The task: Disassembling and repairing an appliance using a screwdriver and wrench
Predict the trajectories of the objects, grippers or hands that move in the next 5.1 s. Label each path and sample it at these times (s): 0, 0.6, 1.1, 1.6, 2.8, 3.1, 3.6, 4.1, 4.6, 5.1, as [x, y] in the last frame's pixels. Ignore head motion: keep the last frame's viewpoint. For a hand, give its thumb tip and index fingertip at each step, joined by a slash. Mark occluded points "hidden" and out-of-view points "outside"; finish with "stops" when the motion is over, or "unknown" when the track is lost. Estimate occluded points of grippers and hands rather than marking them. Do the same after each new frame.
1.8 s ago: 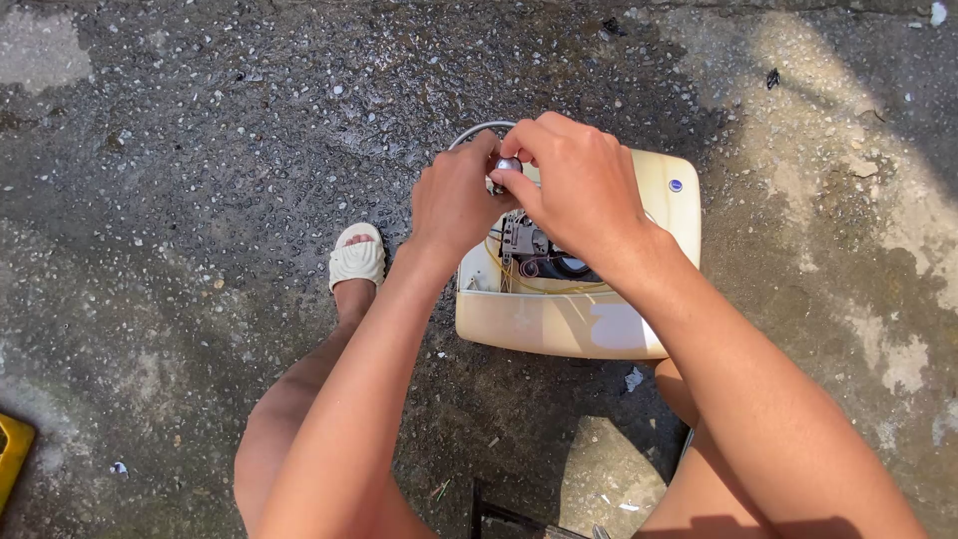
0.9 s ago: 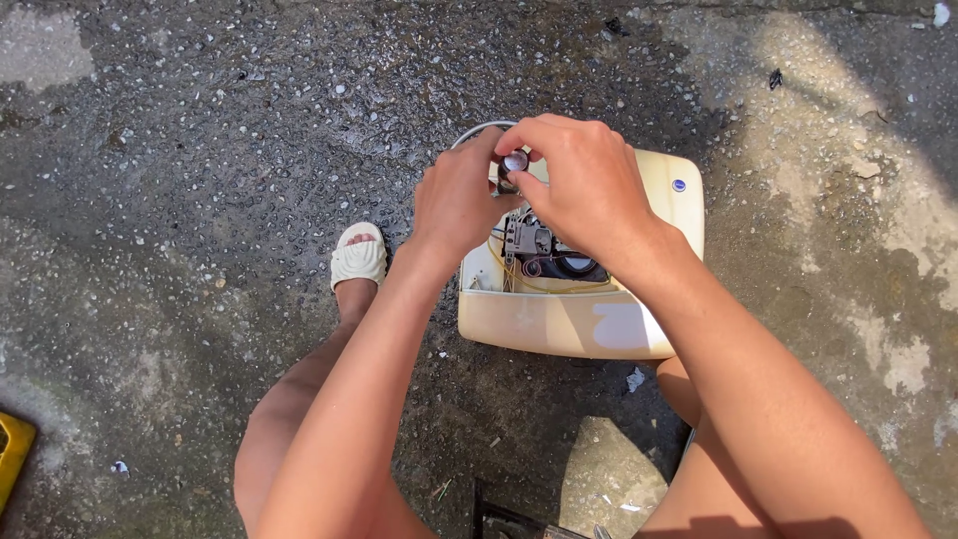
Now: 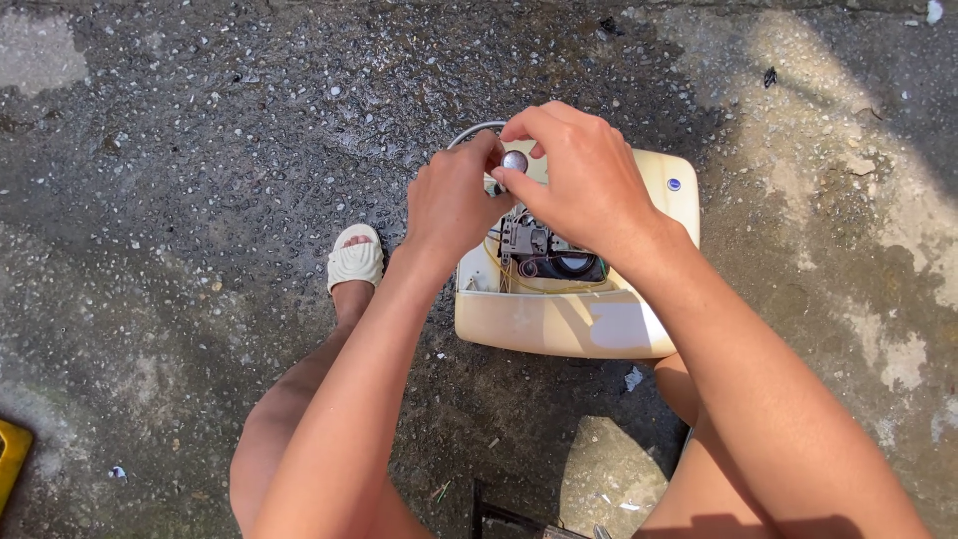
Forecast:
right hand: [510, 174]/[505, 143] [523, 176]/[507, 149] [514, 183]/[502, 146] [514, 180]/[506, 146] [513, 178]/[498, 154] [513, 177]/[505, 154] [517, 185]/[498, 160] [513, 188]/[502, 158] [511, 180]/[510, 154] [517, 185]/[495, 163]

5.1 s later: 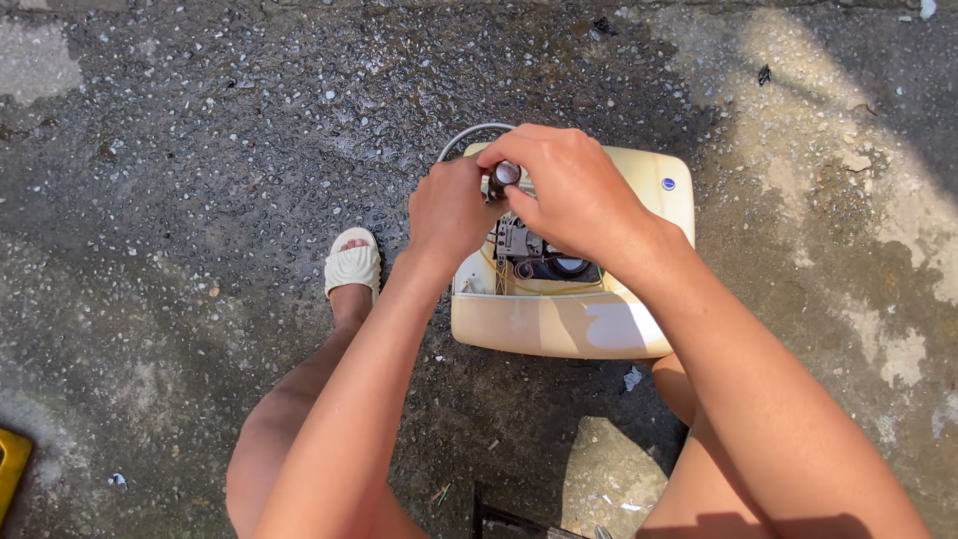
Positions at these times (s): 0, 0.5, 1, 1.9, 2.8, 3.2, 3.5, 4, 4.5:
amber-handled screwdriver with metal cap: [503, 178] [503, 178] [507, 182] [396, 139] [437, 324] [510, 349] [505, 333] [489, 339] [482, 332]
small metal screw with washer: hidden hidden hidden hidden [558, 308] [589, 344] [576, 339] [572, 342] [576, 321]
left hand: [500, 200]/[489, 186] [494, 198]/[486, 185] [504, 202]/[492, 189] [431, 166]/[411, 151] [500, 327]/[492, 313] [582, 353]/[579, 334] [565, 339]/[563, 325] [553, 337]/[562, 339] [553, 332]/[551, 318]
right hand: [508, 187]/[485, 166] [499, 194]/[494, 161] [521, 188]/[499, 172] [503, 223]/[494, 216] [574, 312]/[574, 295] [601, 365]/[604, 357] [571, 370]/[586, 351] [581, 360]/[600, 309] [595, 333]/[585, 301]

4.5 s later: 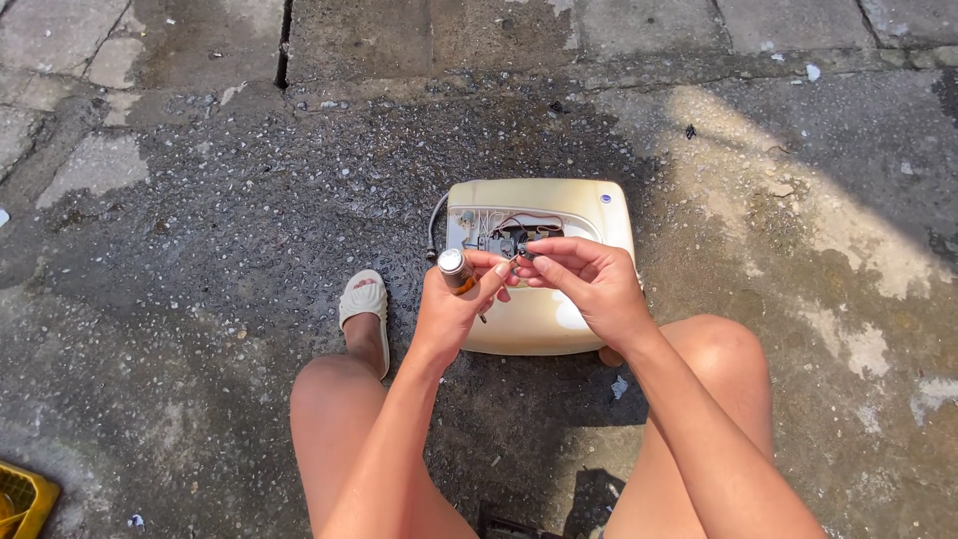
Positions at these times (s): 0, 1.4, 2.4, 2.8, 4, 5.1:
amber-handled screwdriver with metal cap: [458, 275] [462, 276] [462, 281] [511, 286] [439, 297] [505, 203]
small metal screw with washer: [522, 260] [515, 266] [522, 274] [591, 287] hidden hidden
left hand: [507, 269]/[507, 264] [508, 269]/[508, 267] [516, 278]/[512, 265] [565, 300]/[567, 279] [471, 297]/[469, 291] [525, 208]/[515, 198]
right hand: [535, 264]/[527, 245] [525, 275]/[520, 254] [523, 289]/[527, 253] [598, 300]/[595, 284] [730, 440]/[731, 436] [590, 181]/[589, 174]

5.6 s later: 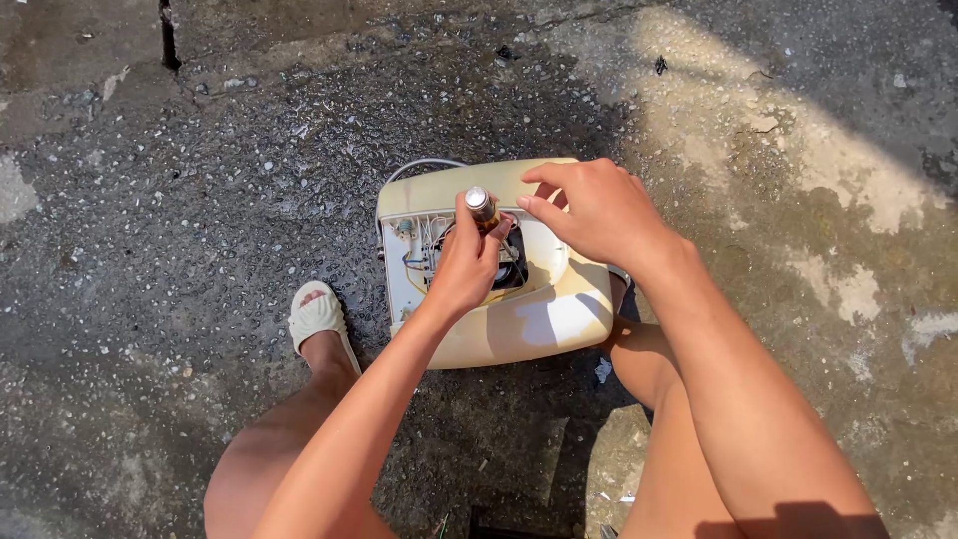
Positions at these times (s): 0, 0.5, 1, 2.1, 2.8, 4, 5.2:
amber-handled screwdriver with metal cap: [484, 213] [500, 213] [511, 212] hidden hidden [510, 225] [513, 214]
left hand: [502, 222]/[492, 206] [517, 234]/[516, 213] [510, 242]/[518, 226] [418, 289]/[410, 253] [422, 291]/[418, 262] [508, 241]/[519, 202] [523, 224]/[499, 209]
right hand: [531, 201]/[522, 182] [542, 206]/[530, 185] [490, 213]/[514, 205] [530, 242]/[516, 211] [509, 238]/[511, 210] [514, 246]/[492, 165] [527, 223]/[509, 173]

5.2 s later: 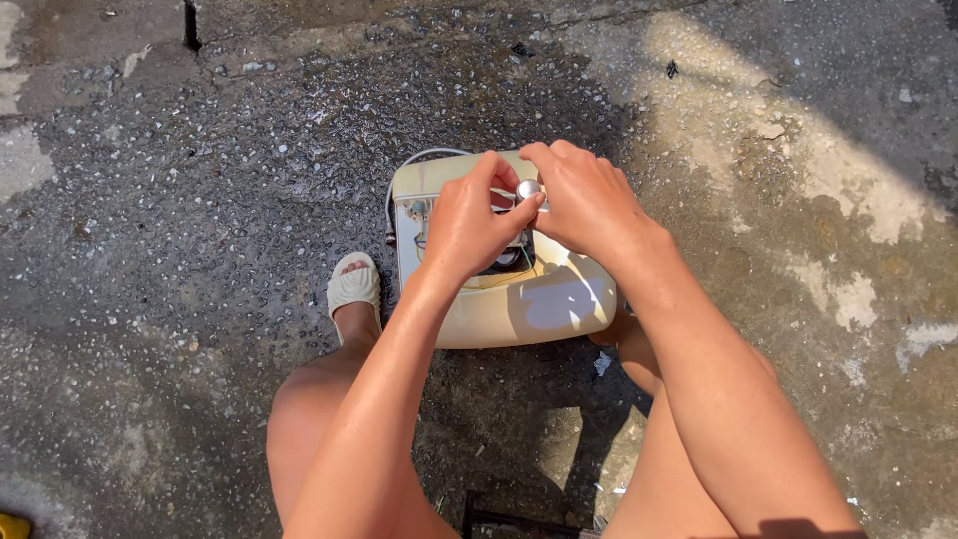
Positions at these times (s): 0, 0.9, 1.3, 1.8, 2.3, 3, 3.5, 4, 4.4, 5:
left hand: [539, 203]/[516, 189] [541, 197]/[527, 190] [539, 195]/[525, 185] [540, 194]/[520, 192] [536, 197]/[507, 189] [537, 192]/[506, 188] [537, 190]/[510, 184] [543, 189]/[509, 181] [523, 228]/[534, 163] [537, 232]/[534, 200]
right hand: [542, 205]/[527, 156] [535, 209]/[525, 165] [534, 219]/[523, 174] [547, 201]/[528, 175] [542, 216]/[520, 167] [542, 213]/[513, 175] [527, 223]/[514, 177] [540, 201]/[532, 173] [551, 212]/[536, 182] [537, 210]/[527, 182]

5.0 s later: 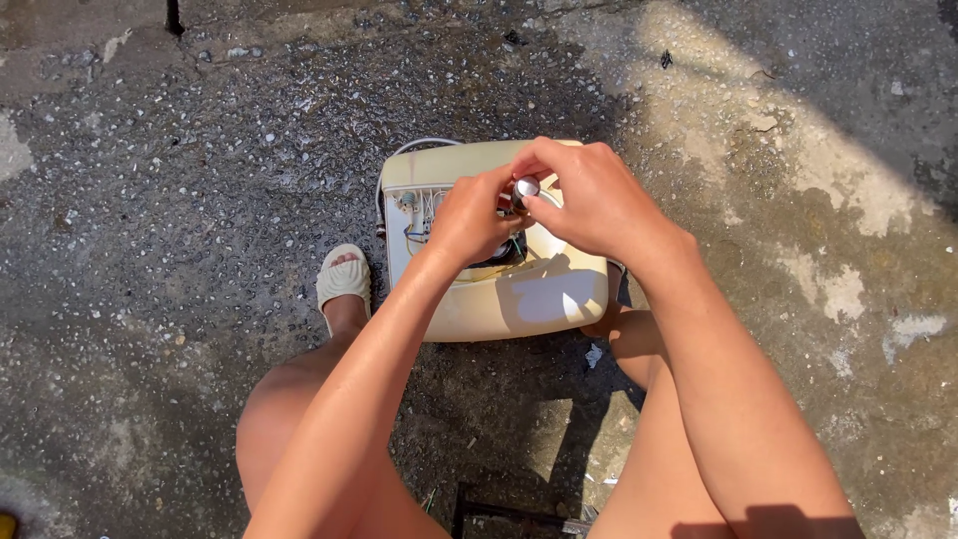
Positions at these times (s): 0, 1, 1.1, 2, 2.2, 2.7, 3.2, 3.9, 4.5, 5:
amber-handled screwdriver with metal cap: [522, 195] [519, 184] [511, 186] [510, 194] [511, 193] [516, 189] [517, 181] [396, 175] [354, 186] [362, 211]
small metal screw: hidden hidden hidden hidden hidden hidden hidden [504, 228] [537, 186] hidden
left hand: [527, 224]/[524, 191] [519, 217]/[512, 188] [522, 216]/[511, 187] [523, 223]/[506, 202] [515, 217]/[505, 198] [519, 223]/[510, 201] [513, 206]/[507, 201] [433, 191]/[412, 188] [397, 197]/[376, 198] [411, 220]/[386, 229]
right hand: [527, 201]/[517, 173] [511, 196]/[512, 155] [514, 190]/[512, 163] [510, 196]/[491, 180] [513, 209]/[503, 176] [512, 195]/[511, 182] [516, 193]/[506, 165] [508, 232]/[511, 228] [539, 193]/[540, 187] [693, 397]/[698, 393]

